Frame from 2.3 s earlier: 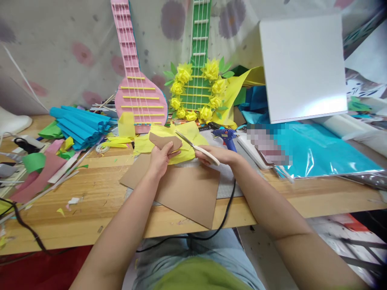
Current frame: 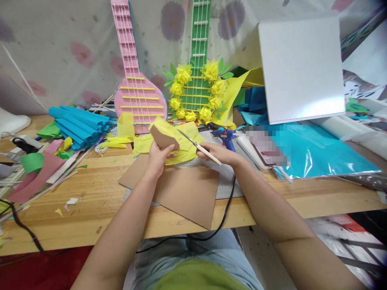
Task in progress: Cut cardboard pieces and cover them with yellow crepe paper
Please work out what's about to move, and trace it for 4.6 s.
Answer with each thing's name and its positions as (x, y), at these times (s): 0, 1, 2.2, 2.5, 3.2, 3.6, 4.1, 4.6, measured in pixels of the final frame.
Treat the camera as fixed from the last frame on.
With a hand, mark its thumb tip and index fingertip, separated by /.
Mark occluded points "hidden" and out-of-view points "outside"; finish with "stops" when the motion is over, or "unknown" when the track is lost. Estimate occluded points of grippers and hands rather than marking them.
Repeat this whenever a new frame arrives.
white-handled scissors: hidden (200, 155) (200, 148) (200, 147) (199, 144) (195, 148) (194, 155) (194, 155)
small curved cardboard piece: (164, 139) (175, 133) (169, 138) (182, 150) (173, 147) (174, 148) (179, 150) (180, 151)
left hand: (175, 145)/(167, 139) (175, 147)/(163, 131) (167, 146)/(161, 143) (183, 154)/(179, 150) (171, 144)/(171, 144) (172, 145)/(171, 145) (176, 147)/(176, 147) (178, 148)/(177, 148)

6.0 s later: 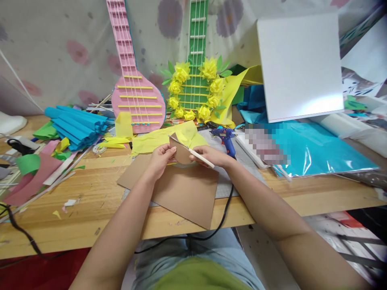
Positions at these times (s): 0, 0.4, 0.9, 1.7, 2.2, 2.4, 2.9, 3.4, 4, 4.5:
white-handled scissors: (193, 152) (193, 151) (196, 140) (195, 146) (194, 143) (197, 146) (199, 140) (200, 146) (189, 149) (188, 148)
small curved cardboard piece: (181, 151) (180, 151) (176, 162) (180, 144) (161, 137) (170, 153) (180, 157) (162, 138) stops
left hand: (179, 148)/(177, 150) (177, 147)/(176, 148) (181, 156)/(182, 146) (182, 151)/(180, 149) (170, 144)/(167, 141) (171, 147)/(172, 146) (177, 146)/(180, 143) (163, 144)/(160, 139) (166, 140)/(162, 138) (165, 139)/(161, 138)
right hand: (188, 159)/(195, 160) (190, 158)/(196, 159) (190, 153)/(193, 148) (187, 151)/(191, 152) (188, 152)/(195, 153) (190, 151)/(197, 151) (186, 150)/(194, 147) (196, 156)/(201, 154) (183, 158)/(191, 158) (180, 153)/(187, 160)

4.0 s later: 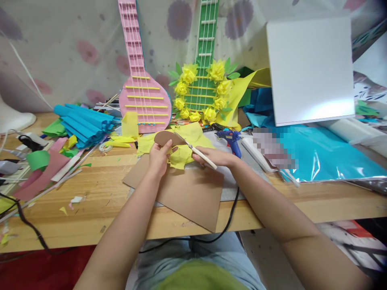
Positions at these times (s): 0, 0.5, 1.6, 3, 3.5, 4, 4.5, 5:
small curved cardboard piece: (169, 139) (168, 140) (169, 140) (169, 143) (172, 144) (172, 143) (173, 144) (175, 144)
left hand: (172, 140)/(168, 139) (172, 140)/(168, 138) (176, 140)/(172, 139) (177, 143)/(177, 143) (180, 144)/(179, 143) (180, 144)/(179, 144) (183, 145)/(182, 144) (183, 145)/(183, 145)
right hand: (189, 159)/(197, 159) (187, 154)/(193, 161) (191, 155)/(202, 164) (195, 157)/(206, 161) (195, 154)/(202, 161) (195, 153)/(204, 160) (196, 155)/(205, 160) (193, 152)/(201, 159)

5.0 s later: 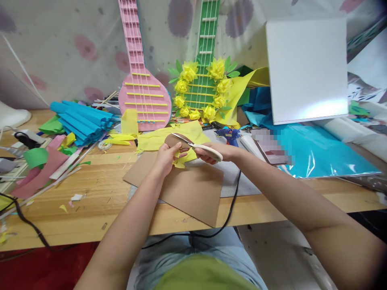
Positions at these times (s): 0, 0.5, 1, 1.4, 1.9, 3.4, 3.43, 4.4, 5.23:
white-handled scissors: (197, 147) (198, 146) (199, 147) (198, 147) (202, 146) (202, 146) (202, 146) (207, 144) (207, 137)
small curved cardboard piece: (175, 142) (177, 142) (180, 143) (181, 144) (181, 147) (185, 142) (185, 142) (188, 143) (197, 146)
left hand: (184, 143)/(183, 143) (185, 144)/(184, 143) (189, 146)/(187, 144) (189, 147)/(187, 146) (191, 151)/(188, 148) (190, 145)/(188, 151) (190, 145)/(188, 151) (191, 149)/(186, 155) (168, 138)/(174, 139)
right hand: (194, 149)/(201, 156) (197, 151)/(203, 158) (198, 147)/(202, 158) (196, 147)/(202, 157) (201, 148)/(206, 156) (201, 147)/(204, 157) (201, 147)/(204, 158) (206, 148)/(214, 154) (200, 143)/(209, 147)

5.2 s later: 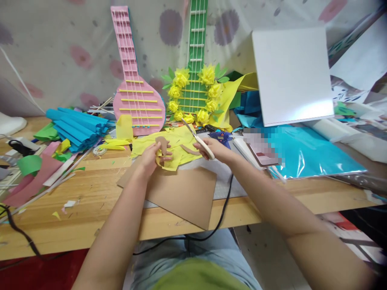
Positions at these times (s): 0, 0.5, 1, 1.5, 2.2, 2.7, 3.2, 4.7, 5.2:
white-handled scissors: (199, 140) (198, 141) (193, 143) (202, 138) (202, 141) (204, 140) (202, 145) (193, 159) (197, 158)
small curved cardboard piece: (189, 151) (189, 151) (189, 151) (185, 148) (183, 148) (182, 149) (169, 135) (181, 135) (175, 132)
cardboard offcut with yellow crepe paper: (165, 153) (138, 158) (106, 163) stops
right hand: (192, 146)/(202, 150) (199, 151)/(200, 146) (195, 152)/(197, 148) (195, 149)/(198, 144) (191, 151)/(197, 147) (191, 148)/(198, 146) (195, 154)/(204, 152) (188, 167)/(196, 161) (192, 168)/(197, 163)

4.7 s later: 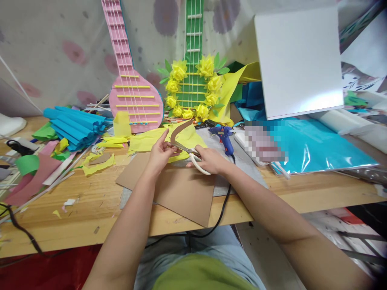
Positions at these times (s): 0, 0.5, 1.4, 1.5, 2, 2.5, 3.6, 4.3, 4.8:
white-handled scissors: (192, 155) (196, 155) (191, 156) (191, 156) (190, 156) (194, 149) (200, 138) stops
small curved cardboard piece: (177, 130) (171, 128) (176, 130) (176, 130) (175, 130) (171, 128) (181, 140) (177, 144) (179, 154)
left hand: (177, 148)/(169, 129) (175, 147)/(167, 129) (178, 148)/(171, 129) (177, 148)/(170, 129) (176, 149)/(170, 132) (177, 146)/(169, 135) (187, 148)/(184, 151) (187, 148)/(186, 145) (170, 139)/(164, 135)
right hand: (186, 164)/(195, 157) (191, 165)/(197, 160) (186, 165)/(195, 160) (186, 165)/(195, 159) (186, 166)/(194, 160) (189, 157)/(195, 158) (187, 148)/(195, 145) (189, 146)/(195, 145) (191, 151)/(196, 147)

